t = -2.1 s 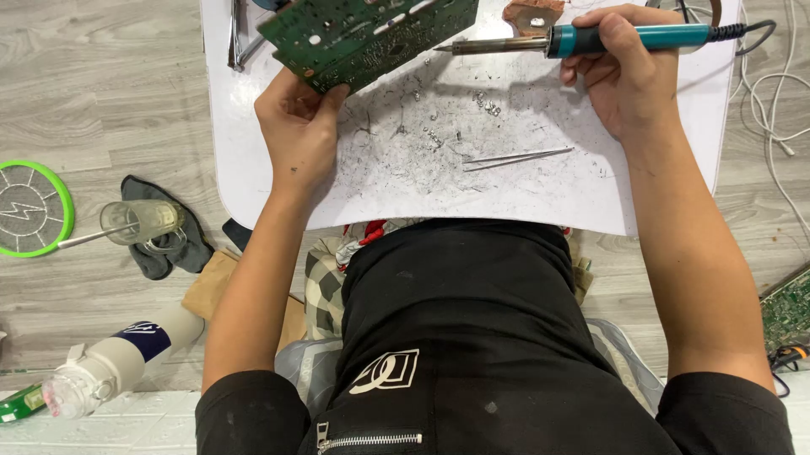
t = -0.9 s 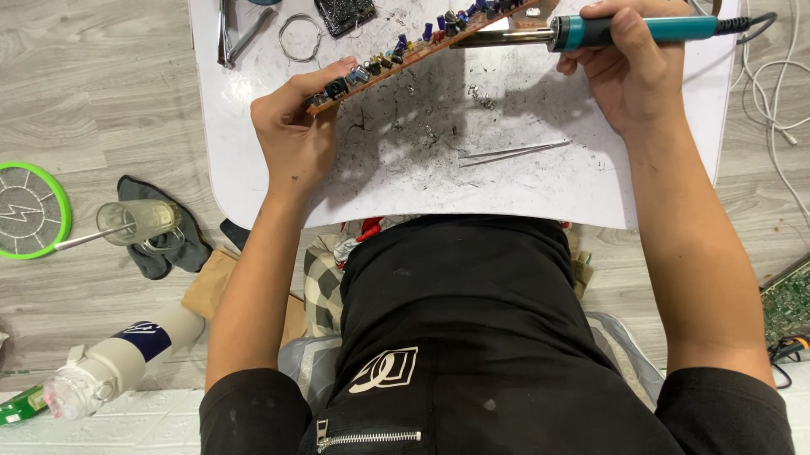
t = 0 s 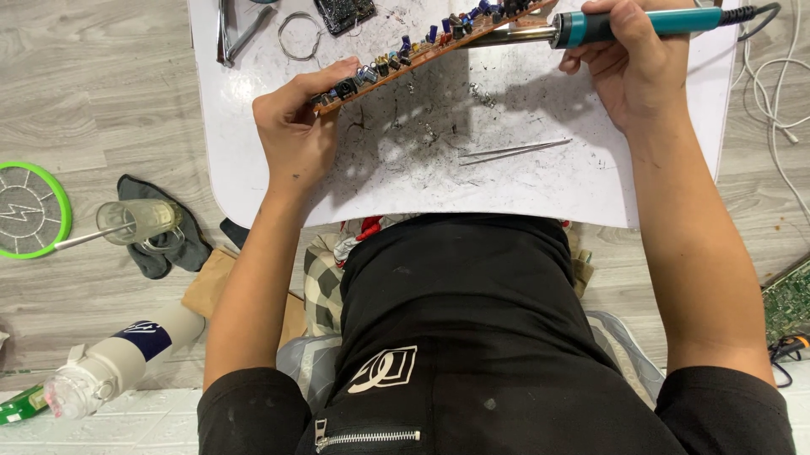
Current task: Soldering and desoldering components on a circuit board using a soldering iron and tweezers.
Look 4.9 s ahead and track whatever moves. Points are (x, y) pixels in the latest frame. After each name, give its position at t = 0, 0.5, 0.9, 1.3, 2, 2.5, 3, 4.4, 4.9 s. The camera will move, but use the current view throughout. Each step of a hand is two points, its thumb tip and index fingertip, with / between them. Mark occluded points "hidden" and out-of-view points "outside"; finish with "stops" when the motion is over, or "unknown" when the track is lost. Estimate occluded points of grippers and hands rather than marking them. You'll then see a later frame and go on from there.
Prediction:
green and orange circuit board: (424, 48) (421, 43) (415, 42) (412, 44) (410, 41) (410, 42) (409, 43) (433, 67) (431, 75)
right hand: (615, 7)/(585, 12) (612, 12)/(585, 13) (604, 23)/(584, 18) (604, 27)/(585, 21) (598, 29)/(584, 22) (609, 26)/(592, 21) (606, 24)/(588, 21) (613, 28)/(599, 21) (620, 28)/(603, 23)

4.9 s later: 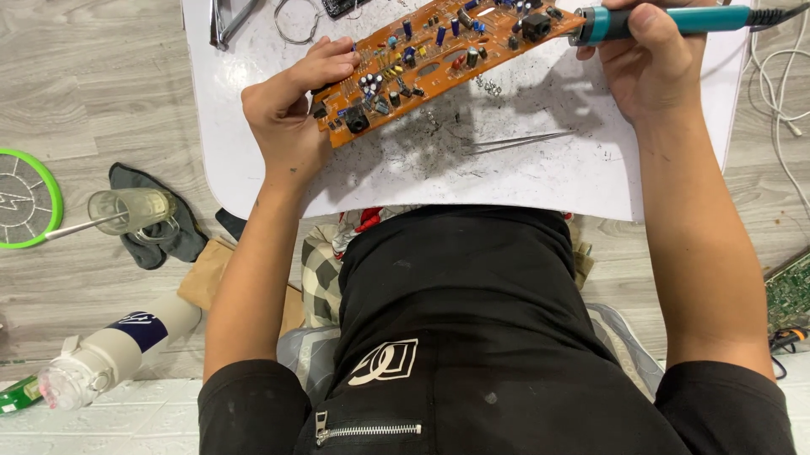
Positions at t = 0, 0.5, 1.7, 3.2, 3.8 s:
green and orange circuit board: (437, 59) (421, 50) (380, 24) (372, 26) (366, 27)
teal-handled soldering iron: (607, 24) (595, 27) (621, 7) (614, 11) (618, 14)
left hand: (357, 81)/(349, 70) (350, 80)/(341, 64) (334, 72)/(334, 48) (329, 72)/(326, 32) (327, 68)/(329, 54)
right hand: (633, 12)/(615, 7) (616, 13)/(591, 14) outside (640, 1)/outside (652, 6)/outside

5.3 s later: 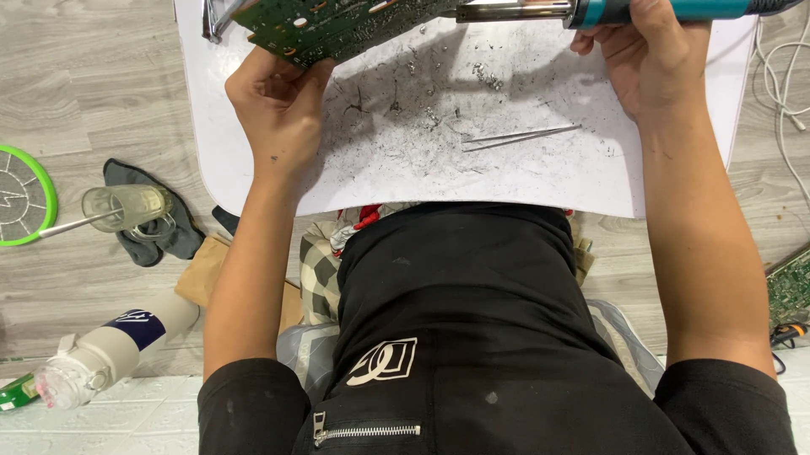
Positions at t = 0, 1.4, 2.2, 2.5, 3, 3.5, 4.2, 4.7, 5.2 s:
green and orange circuit board: (348, 19) (360, 26) (358, 26) (325, 22) (276, 18) (267, 18) (325, 3) outside (311, 64)
teal-handled soldering iron: (600, 10) (597, 14) (596, 18) (605, 19) (611, 18) (615, 15) (652, 8) (680, 3) outside
left hand: (329, 59)/(325, 61) (338, 66)/(332, 40) (337, 68)/(330, 43) (325, 61)/(317, 55) (304, 42)/(291, 38) (294, 44)/(275, 72) (310, 49)/(277, 27) (312, 62)/(292, 3) (205, 121)/(183, 81)
right hand: outside (629, 2)/outside (628, 5)/outside (641, 3)/(630, 1) outside outside outside outside outside

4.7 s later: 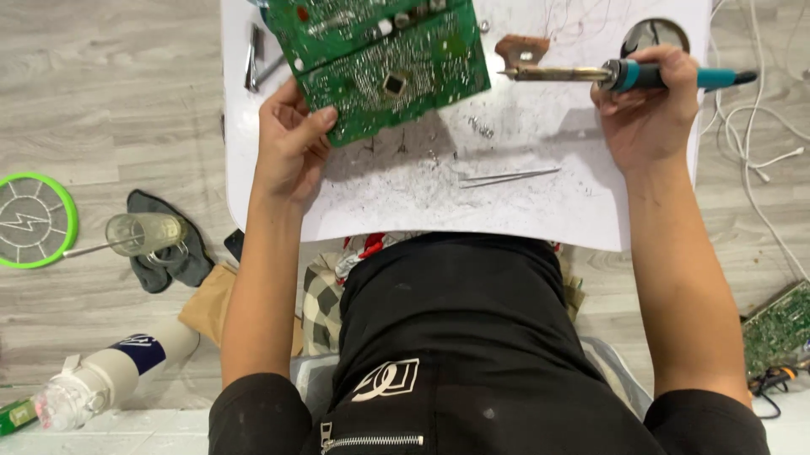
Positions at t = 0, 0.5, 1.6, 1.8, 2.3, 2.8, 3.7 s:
green and orange circuit board: (373, 53) (333, 113) (295, 166) (295, 166) (278, 156) (291, 141) (428, 24)
left hand: (340, 111)/(326, 67) (242, 156)/(228, 124) (206, 180)/(210, 168) (231, 184)/(232, 178) (216, 178)/(194, 148) (256, 180)/(200, 109) (382, 5)/outside

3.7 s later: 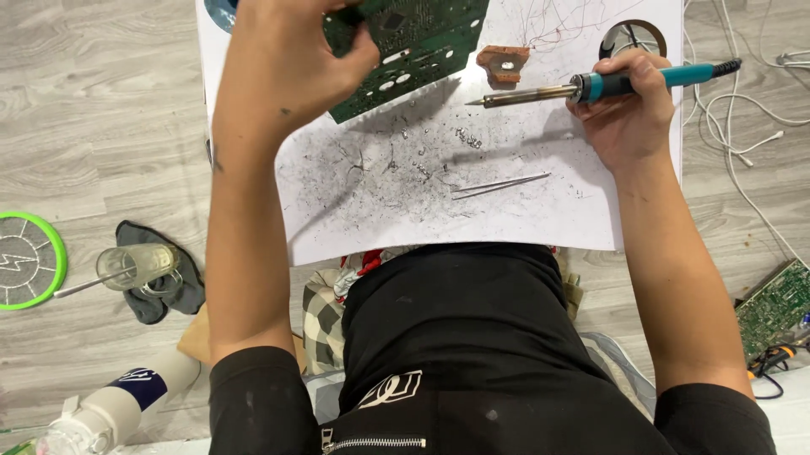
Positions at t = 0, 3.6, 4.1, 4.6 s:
green and orange circuit board: (405, 44) (439, 74) (477, 97) (470, 98)
teal-handled soldering iron: (605, 86) (575, 61) (586, 63) (597, 64)
left hand: (357, 29)/(357, 15) (395, 98)/(401, 99) (427, 161)/(434, 154) (420, 163)/(426, 156)
right hand: (631, 57)/(604, 74) (591, 41)/(607, 57) unknown

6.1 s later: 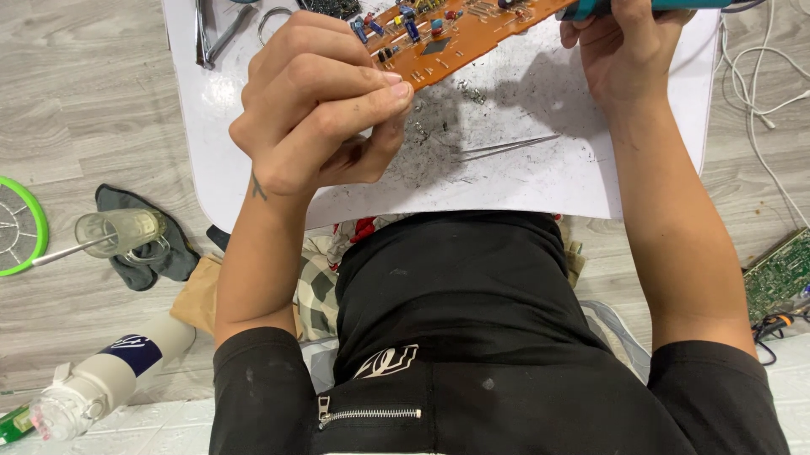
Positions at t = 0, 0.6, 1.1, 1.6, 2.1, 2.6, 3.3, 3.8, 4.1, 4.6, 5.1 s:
green and orange circuit board: (449, 28) (457, 32) (473, 36) (464, 35) (468, 38) (466, 40) (454, 37) (354, 23) (321, 17) (347, 4) (422, 13)
teal-handled soldering iron: (595, 5) (597, 7) (610, 9) (596, 12) (595, 13) (589, 15) (581, 19) (616, 14) (596, 23) (609, 21) (598, 29)
left hand: (402, 94)/(402, 90) (409, 106)/(410, 95) (414, 113)/(421, 107) (406, 116)/(414, 101) (408, 114)/(415, 105) (411, 114)/(412, 106) (400, 98)/(400, 100) (320, 34)/(327, 52) (286, 24)/(296, 32) (316, 17)/(322, 24) (378, 30)/(378, 30)
right hand: outside outside/(606, 6) outside/(608, 3) outside/(611, 10) outside/(600, 10) outside/(600, 11) outside/(600, 19) outside/(633, 2) (613, 2)/(606, 10) outside/(616, 5) (633, 13)/(612, 8)

